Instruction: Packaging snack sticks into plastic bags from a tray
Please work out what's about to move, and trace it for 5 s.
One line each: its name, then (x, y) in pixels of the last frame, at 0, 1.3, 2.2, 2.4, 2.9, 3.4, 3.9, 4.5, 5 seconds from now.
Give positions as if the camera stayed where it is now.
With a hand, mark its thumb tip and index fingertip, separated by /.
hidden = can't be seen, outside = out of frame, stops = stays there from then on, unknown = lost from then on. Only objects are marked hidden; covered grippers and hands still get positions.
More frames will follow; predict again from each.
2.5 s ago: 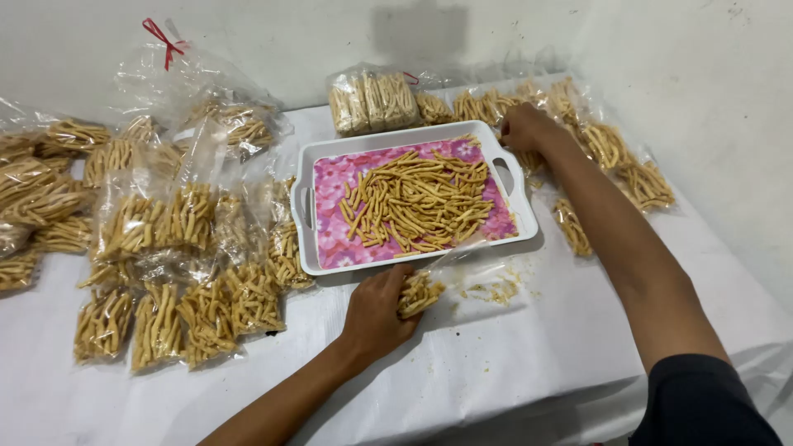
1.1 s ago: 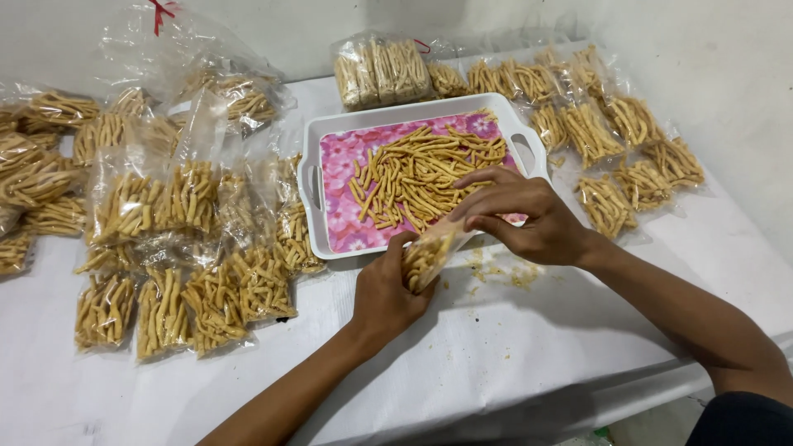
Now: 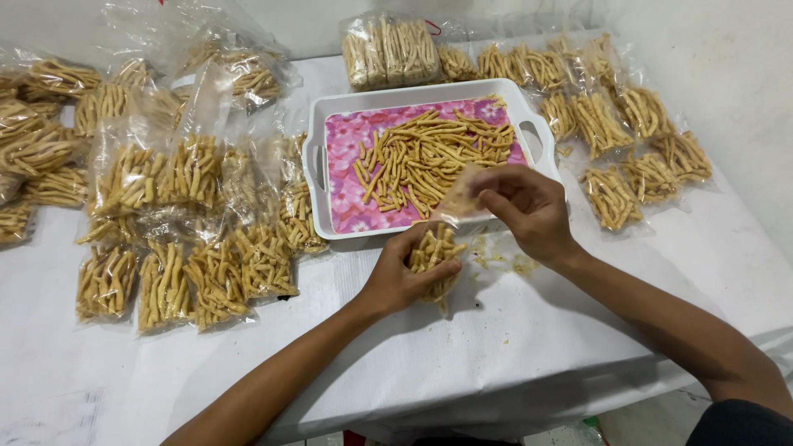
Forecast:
clear plastic bag of snack sticks: (439, 248) (417, 249) (415, 247) (416, 247) (426, 256) (429, 263) (431, 266) (432, 274) (430, 277)
yellow snack stick: hidden hidden (494, 195) (489, 203) (462, 228) (443, 246) (437, 251) hidden hidden
left hand: (461, 267)/(452, 230) (412, 270)/(403, 224) (405, 265)/(405, 227) (406, 265)/(404, 227) (414, 276)/(414, 237) (420, 282)/(422, 239) (425, 283)/(426, 241) (426, 287)/(433, 249) (428, 288)/(434, 252)
right hand: (479, 196)/(475, 179) (497, 187)/(504, 175) (506, 191)/(500, 186) (506, 198)/(498, 197) (480, 230)/(483, 223) (460, 247)/(463, 246) (456, 253)/(460, 255) (453, 264)/(447, 266) (454, 269)/(440, 271)

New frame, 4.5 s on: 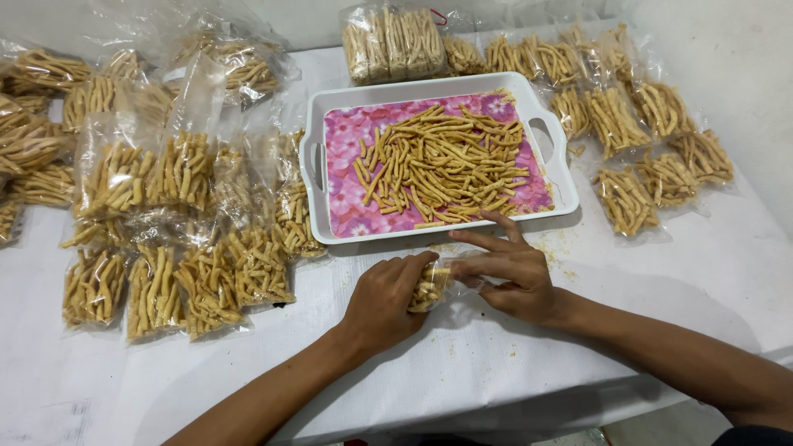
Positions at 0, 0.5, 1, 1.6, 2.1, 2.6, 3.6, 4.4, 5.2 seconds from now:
clear plastic bag of snack sticks: (435, 282) (433, 285) (431, 281) (434, 271) (432, 269) (428, 264) (430, 267) (421, 251) (430, 267)
yellow snack stick: hidden hidden hidden hidden hidden hidden hidden (490, 201) (454, 240)
left hand: (429, 294)/(436, 255) (431, 296)/(437, 258) (436, 295)/(434, 253) (419, 284)/(420, 244) (410, 286)/(408, 254) (408, 285)/(404, 253) (410, 284)/(409, 254) (408, 270)/(398, 236) (435, 285)/(413, 244)
right hand: (458, 273)/(452, 275) (459, 278)/(444, 280) (469, 269)/(438, 277) (474, 277)/(475, 280) (543, 205)/(535, 224) (513, 182)/(513, 168) (502, 195)/(502, 184) (501, 202)/(498, 194) (473, 237)/(471, 232)

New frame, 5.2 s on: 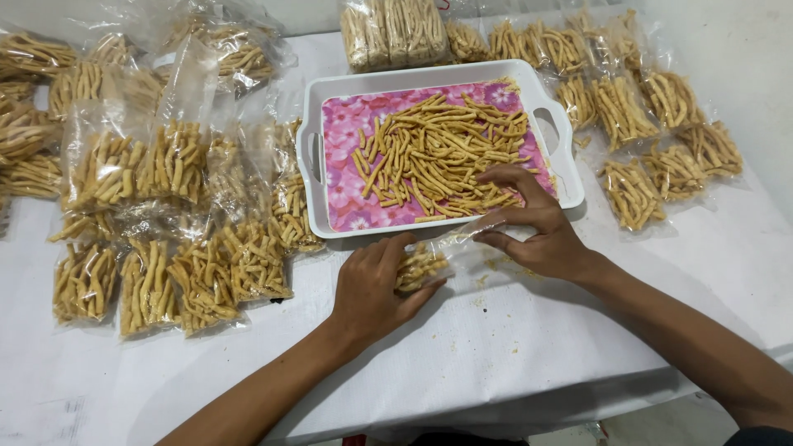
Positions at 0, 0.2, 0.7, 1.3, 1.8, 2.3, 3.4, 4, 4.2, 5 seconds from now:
clear plastic bag of snack sticks: (431, 263) (433, 264) (434, 274) (440, 283) (435, 280) (430, 255) (429, 251) (429, 251) (429, 250) (422, 243)
yellow snack stick: (456, 235) (443, 250) hidden hidden hidden hidden hidden hidden hidden hidden
left hand: (437, 281)/(415, 240) (441, 284)/(422, 244) (443, 285)/(434, 248) (452, 296)/(440, 250) (444, 289)/(434, 241) (430, 276)/(412, 232) (416, 272)/(407, 237) (417, 271)/(406, 236) (417, 271)/(406, 237) (426, 261)/(401, 228)
right hand: (476, 232)/(474, 227) (471, 247)/(464, 244) (456, 257)/(458, 252) (446, 277)/(451, 276) (488, 337)/(424, 274) (482, 238)/(476, 244) (513, 160)/(504, 147) (512, 151)/(507, 146) (517, 150)/(506, 142) (535, 153)/(521, 154)

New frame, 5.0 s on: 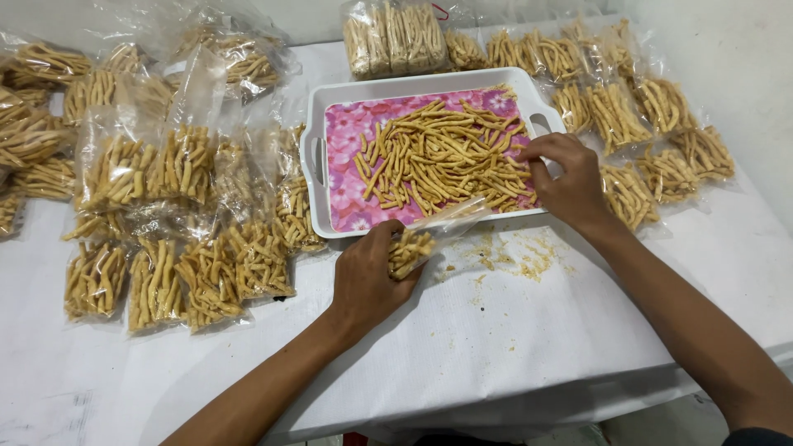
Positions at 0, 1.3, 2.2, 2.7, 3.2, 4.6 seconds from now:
clear plastic bag of snack sticks: (421, 244) (421, 248) (438, 265) (437, 269) stops
yellow snack stick: (513, 162) (463, 221) (443, 242) (437, 255) (438, 252) hidden
left hand: (425, 262)/(400, 229) (432, 265)/(403, 224) (445, 282)/(427, 242) (445, 284)/(430, 244) (447, 292)/(432, 238) (431, 281)/(421, 241)
right hand: (531, 157)/(518, 158) (484, 213)/(481, 207) (464, 242)/(472, 240) (452, 259)/(456, 257) (457, 251)/(460, 247) (478, 266)/(440, 260)

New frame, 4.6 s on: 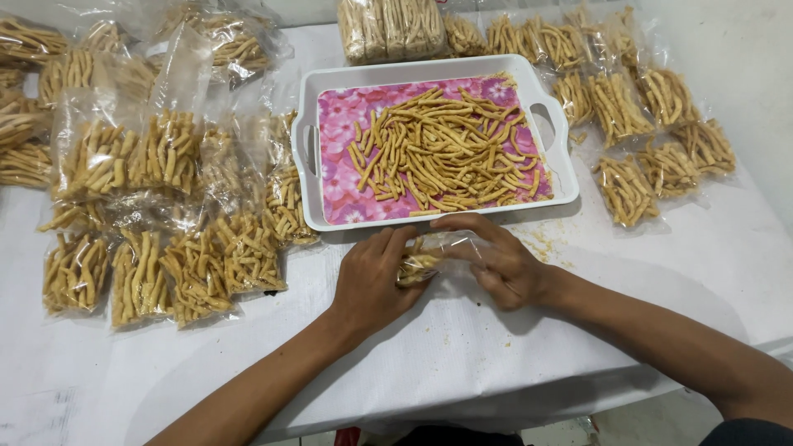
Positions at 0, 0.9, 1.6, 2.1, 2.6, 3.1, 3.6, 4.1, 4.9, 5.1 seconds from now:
clear plastic bag of snack sticks: (428, 260) (423, 253) (422, 252) (420, 253) (420, 251) (416, 242) (410, 235) (411, 237) (418, 244) (421, 247)
yellow snack stick: hidden hidden hidden hidden hidden hidden (515, 151) (534, 158) (428, 231) (427, 238)
left hand: (427, 274)/(417, 234) (412, 272)/(406, 234) (412, 270)/(407, 236) (413, 268)/(403, 235) (410, 266)/(404, 234) (408, 263)/(397, 230) (400, 253)/(391, 217) (398, 254)/(395, 215) (418, 260)/(402, 215) (419, 265)/(407, 227)
right hand: (476, 261)/(437, 255) (496, 177)/(508, 126) (505, 155)/(496, 143) (504, 154)/(511, 139) (495, 165)/(499, 154) (491, 163)/(491, 160) (528, 146)/(523, 144) (559, 145)/(555, 146) (462, 227)/(454, 230) (452, 233)/(441, 232)

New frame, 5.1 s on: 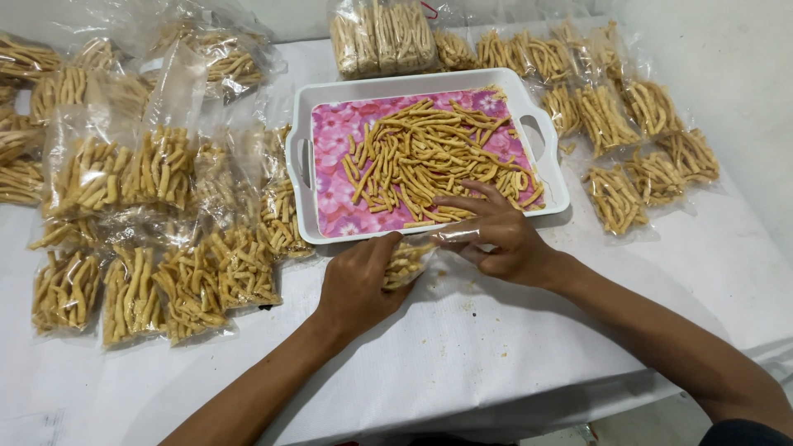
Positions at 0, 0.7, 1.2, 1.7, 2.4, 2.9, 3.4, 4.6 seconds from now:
clear plastic bag of snack sticks: (415, 258) (417, 269) (419, 274) (422, 262) (411, 247) (410, 251) (413, 253) (410, 248)
left hand: (414, 276)/(401, 238) (420, 281)/(413, 240) (427, 286)/(416, 239) (428, 282)/(403, 233) (401, 268)/(392, 236) (407, 271)/(396, 243) (406, 274)/(399, 244) (414, 267)/(390, 236)
right hand: (446, 244)/(435, 243) (448, 246)/(431, 255) (439, 269)/(419, 256) (473, 250)/(464, 255) (492, 205)/(508, 141) (490, 168)/(486, 161) (494, 171)/(494, 156) (508, 168)/(515, 162)

